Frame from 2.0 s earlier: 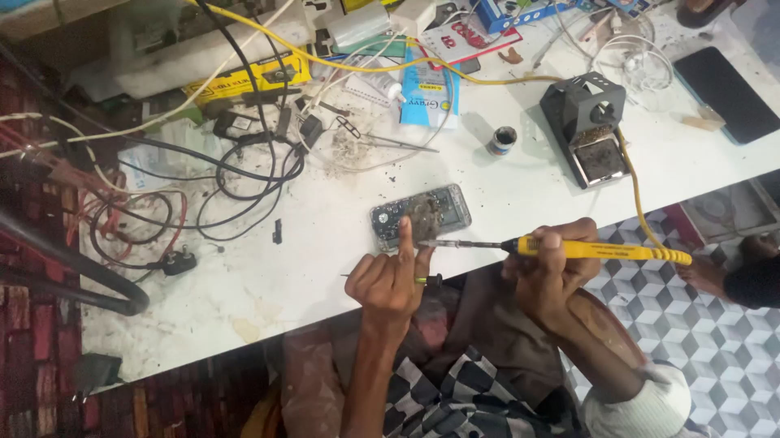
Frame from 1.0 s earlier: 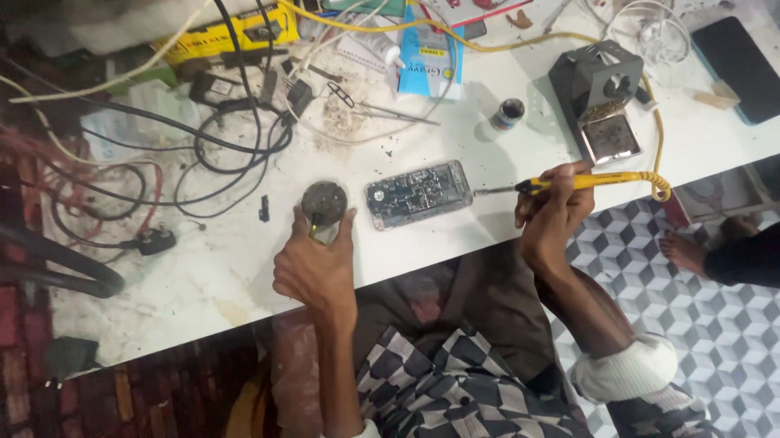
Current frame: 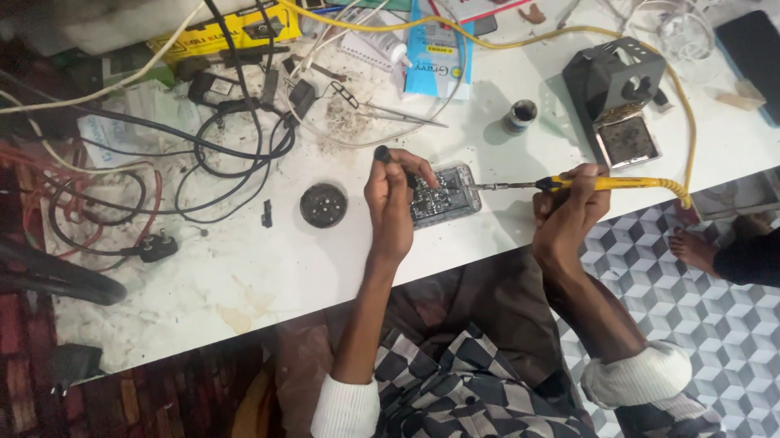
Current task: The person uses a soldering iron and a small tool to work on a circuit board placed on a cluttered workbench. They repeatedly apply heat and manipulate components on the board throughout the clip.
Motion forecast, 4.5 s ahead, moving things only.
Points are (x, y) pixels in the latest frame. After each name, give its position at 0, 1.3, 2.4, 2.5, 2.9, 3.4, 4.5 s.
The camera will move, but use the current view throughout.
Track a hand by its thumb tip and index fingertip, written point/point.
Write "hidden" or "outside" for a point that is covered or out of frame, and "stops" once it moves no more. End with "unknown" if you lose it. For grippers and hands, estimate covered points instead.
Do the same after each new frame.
small green and black screwdriver: (386, 158) (387, 178) (406, 199) (401, 195) (419, 196) (405, 190) (394, 190)
left hand: (392, 160)/(417, 165) (398, 181)/(417, 187) (419, 196)/(429, 201) (414, 192)/(428, 197) (428, 195)/(439, 199) (417, 189)/(428, 194) (408, 190)/(420, 190)
right hand: (595, 166)/(574, 178) (574, 170)/(568, 174) (577, 172)/(567, 179) (579, 174)/(569, 182) (570, 173)/(568, 177) (575, 174)/(569, 180) (572, 168)/(560, 175)

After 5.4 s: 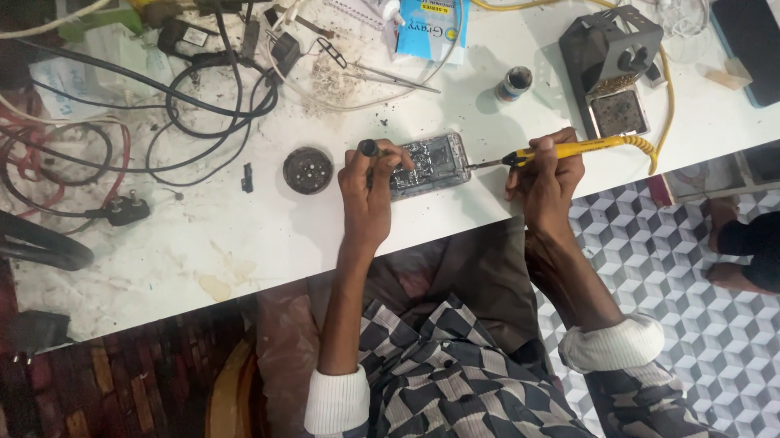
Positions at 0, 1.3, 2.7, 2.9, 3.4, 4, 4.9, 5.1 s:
yellow soldering iron: (561, 151) (554, 155) (555, 147) (558, 147) (558, 148) (558, 147) (582, 155) (579, 151)
small green and black screwdriver: (373, 151) (374, 152) (377, 147) (376, 147) (375, 149) (376, 149) (386, 147) (389, 151)
right hand: (550, 136)/(538, 146) (543, 143)/(535, 150) (537, 138)/(533, 143) (537, 136)/(534, 145) (537, 138)/(534, 145) (536, 138)/(535, 146) (576, 136)/(564, 143) (573, 136)/(563, 145)

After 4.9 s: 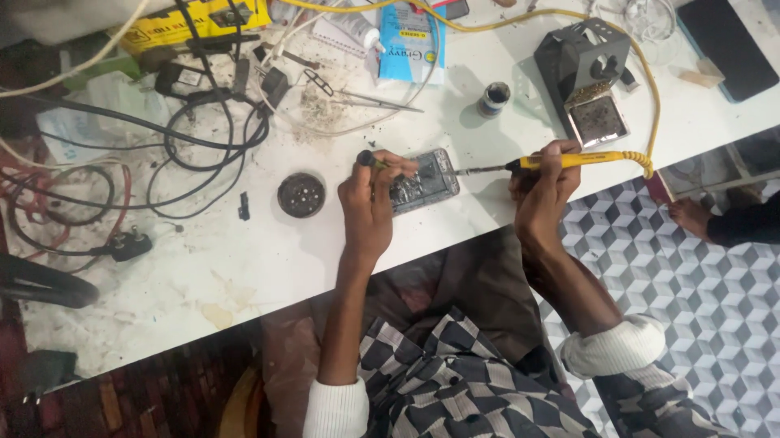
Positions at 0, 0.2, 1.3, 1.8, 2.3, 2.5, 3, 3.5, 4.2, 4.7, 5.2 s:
yellow soldering iron: (565, 161) (563, 157) (552, 160) (554, 163) (553, 162) (555, 162) (552, 160) (555, 160) (556, 159) (555, 152) (554, 149)
right hand: (558, 143)/(548, 151) (556, 143)/(547, 152) (546, 144)/(536, 154) (548, 149)/(541, 157) (547, 146)/(540, 156) (546, 148)/(541, 156) (543, 146)/(537, 154) (548, 147)/(539, 157) (544, 147)/(538, 155) (540, 139)/(531, 148) (536, 138)/(528, 148)

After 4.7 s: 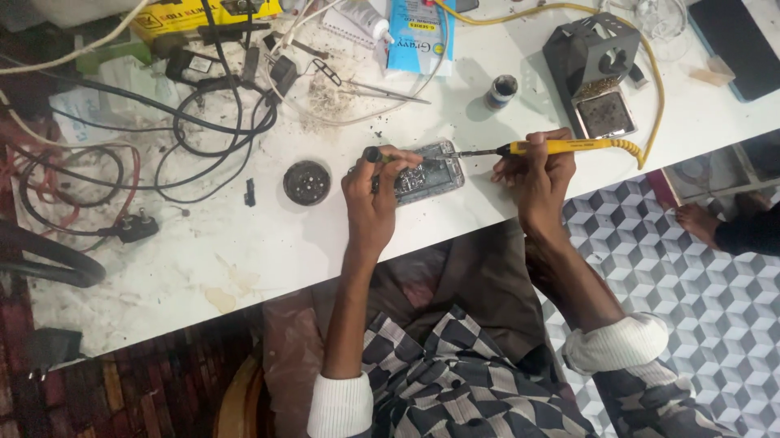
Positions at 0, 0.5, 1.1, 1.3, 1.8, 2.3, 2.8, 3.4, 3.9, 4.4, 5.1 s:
right hand: (541, 133)/(532, 143) (537, 132)/(529, 142) (560, 130)/(547, 135) (552, 132)/(538, 146) (555, 133)/(538, 142) (550, 131)/(536, 144) (553, 134)/(541, 146) (548, 133)/(536, 144) stops

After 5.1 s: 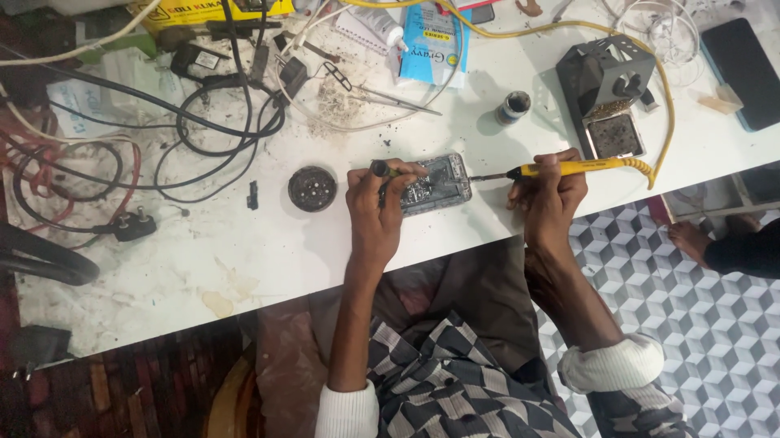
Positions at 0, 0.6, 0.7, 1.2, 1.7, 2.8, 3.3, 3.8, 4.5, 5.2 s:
yellow soldering iron: (565, 168) (567, 165) (568, 165) (567, 169) (567, 166) (559, 154) (565, 158) (593, 158) (566, 165) (567, 165)
small green and black screwdriver: (388, 170) (388, 167) (388, 167) (389, 168) (388, 165) (390, 155) stops
right hand: (554, 153)/(541, 162) (555, 151)/(542, 163) (556, 151)/(544, 163) (555, 154)/(545, 166) (553, 153)/(543, 163) (533, 144)/(528, 157) (545, 143)/(534, 157) (577, 142)/(570, 155) (551, 150)/(543, 162) (553, 149)/(543, 162)

